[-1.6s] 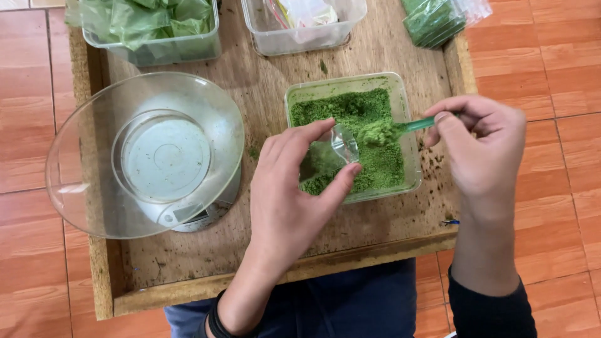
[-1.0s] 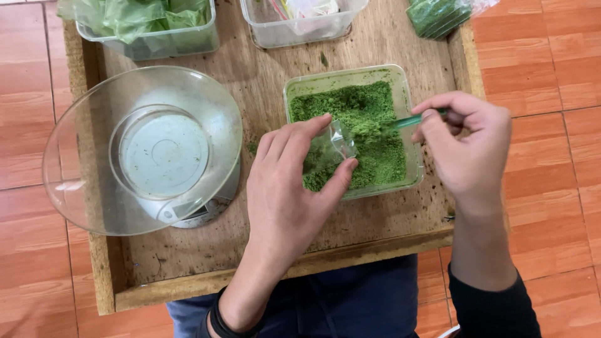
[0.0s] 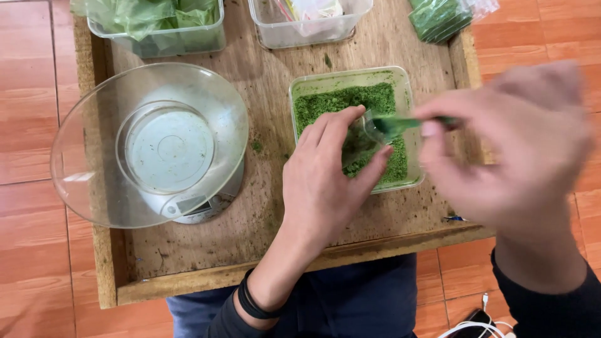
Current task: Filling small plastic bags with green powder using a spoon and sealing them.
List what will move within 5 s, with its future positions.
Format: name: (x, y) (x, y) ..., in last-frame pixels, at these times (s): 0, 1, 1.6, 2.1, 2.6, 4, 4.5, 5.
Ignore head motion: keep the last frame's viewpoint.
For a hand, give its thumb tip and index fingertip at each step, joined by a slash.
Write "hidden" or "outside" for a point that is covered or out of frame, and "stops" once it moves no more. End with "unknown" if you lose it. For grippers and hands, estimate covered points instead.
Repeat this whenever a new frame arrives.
green plastic spoon: (408, 124) hidden (428, 138) stops
small zip bag with green powder: (362, 139) (371, 141) (358, 147) (351, 154) (355, 162) (366, 165) (371, 159) (370, 156)
left hand: (386, 147)/(361, 110) (384, 157)/(352, 126) (346, 154)/(343, 149) (353, 162)/(347, 154) (344, 158)/(343, 155) (365, 192)/(354, 173) (359, 184)/(344, 169) (358, 179)/(346, 168)
right hand: (438, 104)/(423, 109) (373, 156)/(389, 132) (368, 152)/(371, 149) (369, 161)/(367, 143) (367, 162)/(370, 156) (376, 163)/(378, 160) (362, 167)/(367, 157) (367, 170)/(364, 154)

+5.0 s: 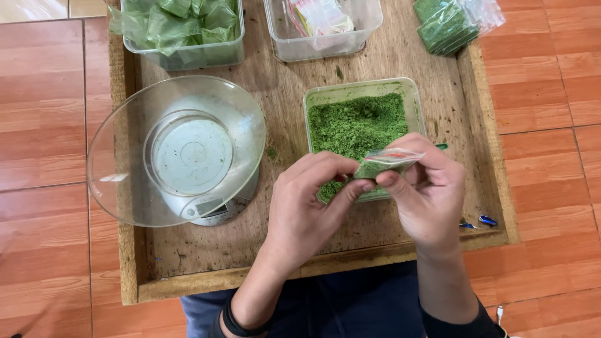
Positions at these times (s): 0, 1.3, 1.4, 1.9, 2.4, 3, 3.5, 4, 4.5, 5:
small zip bag with green powder: (383, 164) (363, 166) (362, 165) (365, 165) (374, 170) (368, 160) (371, 161) (379, 161) (389, 148) (393, 158)
left hand: (372, 185)/(360, 175) (359, 177)/(352, 170) (362, 181)/(351, 163) (354, 167)/(352, 166) (371, 192)/(354, 176) (362, 184)/(352, 175) (360, 185)/(351, 178) (371, 202)/(360, 161) (336, 168)/(330, 148) (329, 165)/(330, 151)
right hand: (381, 176)/(377, 163) (378, 173)/(381, 162) (378, 168)/(381, 163) (377, 168)/(383, 166) (395, 168)/(399, 166) (368, 186)/(380, 146) (366, 182)/(379, 149) (377, 172)/(391, 151) (387, 161)/(391, 136) (396, 168)/(392, 142)

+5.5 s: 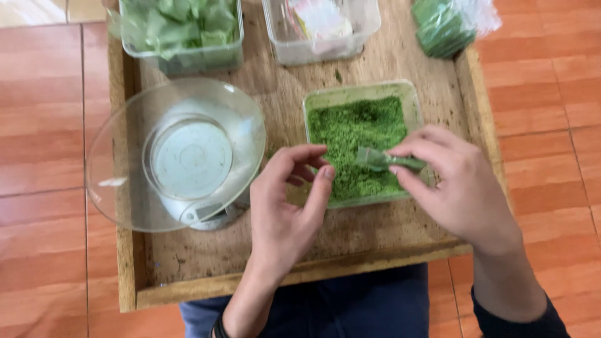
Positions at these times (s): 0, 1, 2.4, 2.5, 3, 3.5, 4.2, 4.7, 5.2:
small zip bag with green powder: (388, 161) (385, 152) (382, 168) (375, 168) (462, 60) (469, 56) (467, 58) (457, 85) (395, 149)
left hand: (327, 167)/(328, 151) (361, 156)/(364, 152) (370, 169)/(369, 168) (367, 170)/(365, 168) (331, 193)/(305, 216) (329, 200)/(324, 196) (334, 196)/(329, 185) (370, 182)/(357, 151) (371, 170)/(368, 172)
right hand: (394, 169)/(388, 147) (408, 149)/(392, 136) (374, 171)/(374, 168) (372, 172)/(372, 170) (484, 38)/(490, 34) (493, 35)/(502, 30) (455, 61)/(503, 30) (450, 97)/(477, 40) (383, 176)/(398, 124)

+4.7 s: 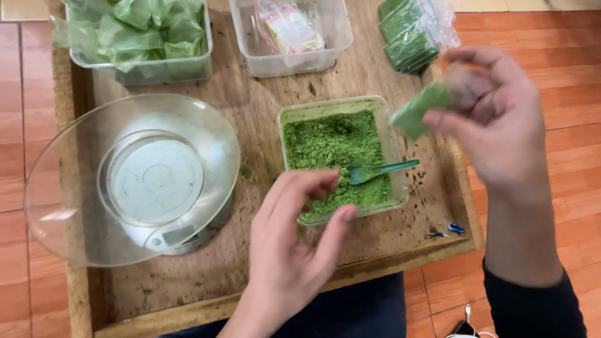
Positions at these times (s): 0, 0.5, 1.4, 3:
small zip bag with green powder: (429, 106) (377, 175) (370, 193) (440, 79)
left hand: (352, 209)/(337, 176) (353, 197)/(350, 198) (359, 204)/(352, 202) (330, 196)/(318, 195)
right hand: (423, 118)/(446, 64) (363, 199)/(375, 145) (366, 206)/(367, 195) (390, 150)/(388, 131)

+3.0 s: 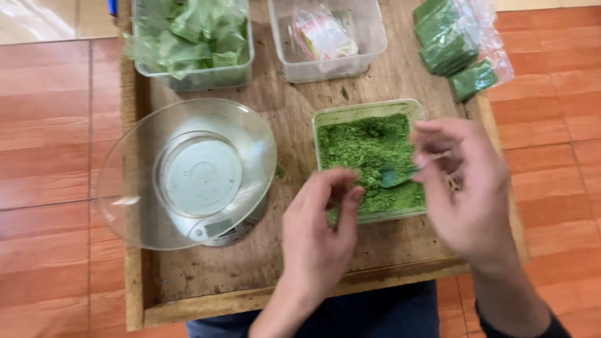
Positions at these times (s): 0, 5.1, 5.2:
empty clear zip bag: hidden (351, 56) (349, 130)
right hand: (425, 150)/(423, 131) (370, 68)/(360, 63) (376, 143)/(354, 143)

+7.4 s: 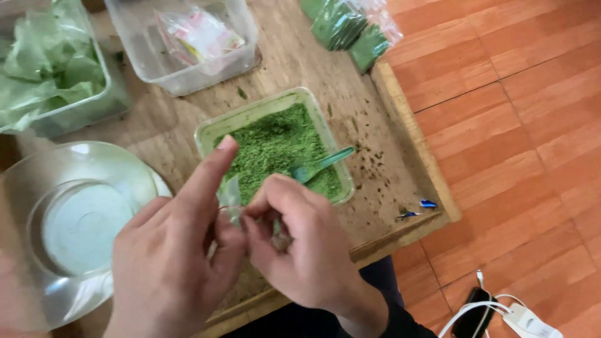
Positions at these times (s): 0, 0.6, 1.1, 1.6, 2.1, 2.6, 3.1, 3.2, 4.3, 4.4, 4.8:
empty clear zip bag: (231, 200) (195, 199) (235, 216) (250, 208) (227, 205) (245, 200) (221, 217) (218, 221) (211, 223) (215, 223) (184, 257)
left hand: (217, 213)/(221, 147) (230, 226)/(205, 155) (194, 235)/(135, 185) (258, 215)/(242, 188) (234, 209)/(212, 185) (221, 217)/(231, 189) (189, 230)/(174, 204) (185, 233)/(172, 206) (165, 246)/(144, 221) (170, 249)/(166, 239) (63, 314)/(116, 235)
right hand: (240, 217)/(259, 229) (235, 196)/(230, 193) (271, 193)/(265, 192) (257, 191)/(261, 173) (245, 207)/(246, 199) (247, 191)/(255, 194) (245, 200)/(247, 193) (239, 203)/(245, 204) (251, 226)/(260, 223) (249, 232)/(258, 220) (240, 264)/(252, 255)

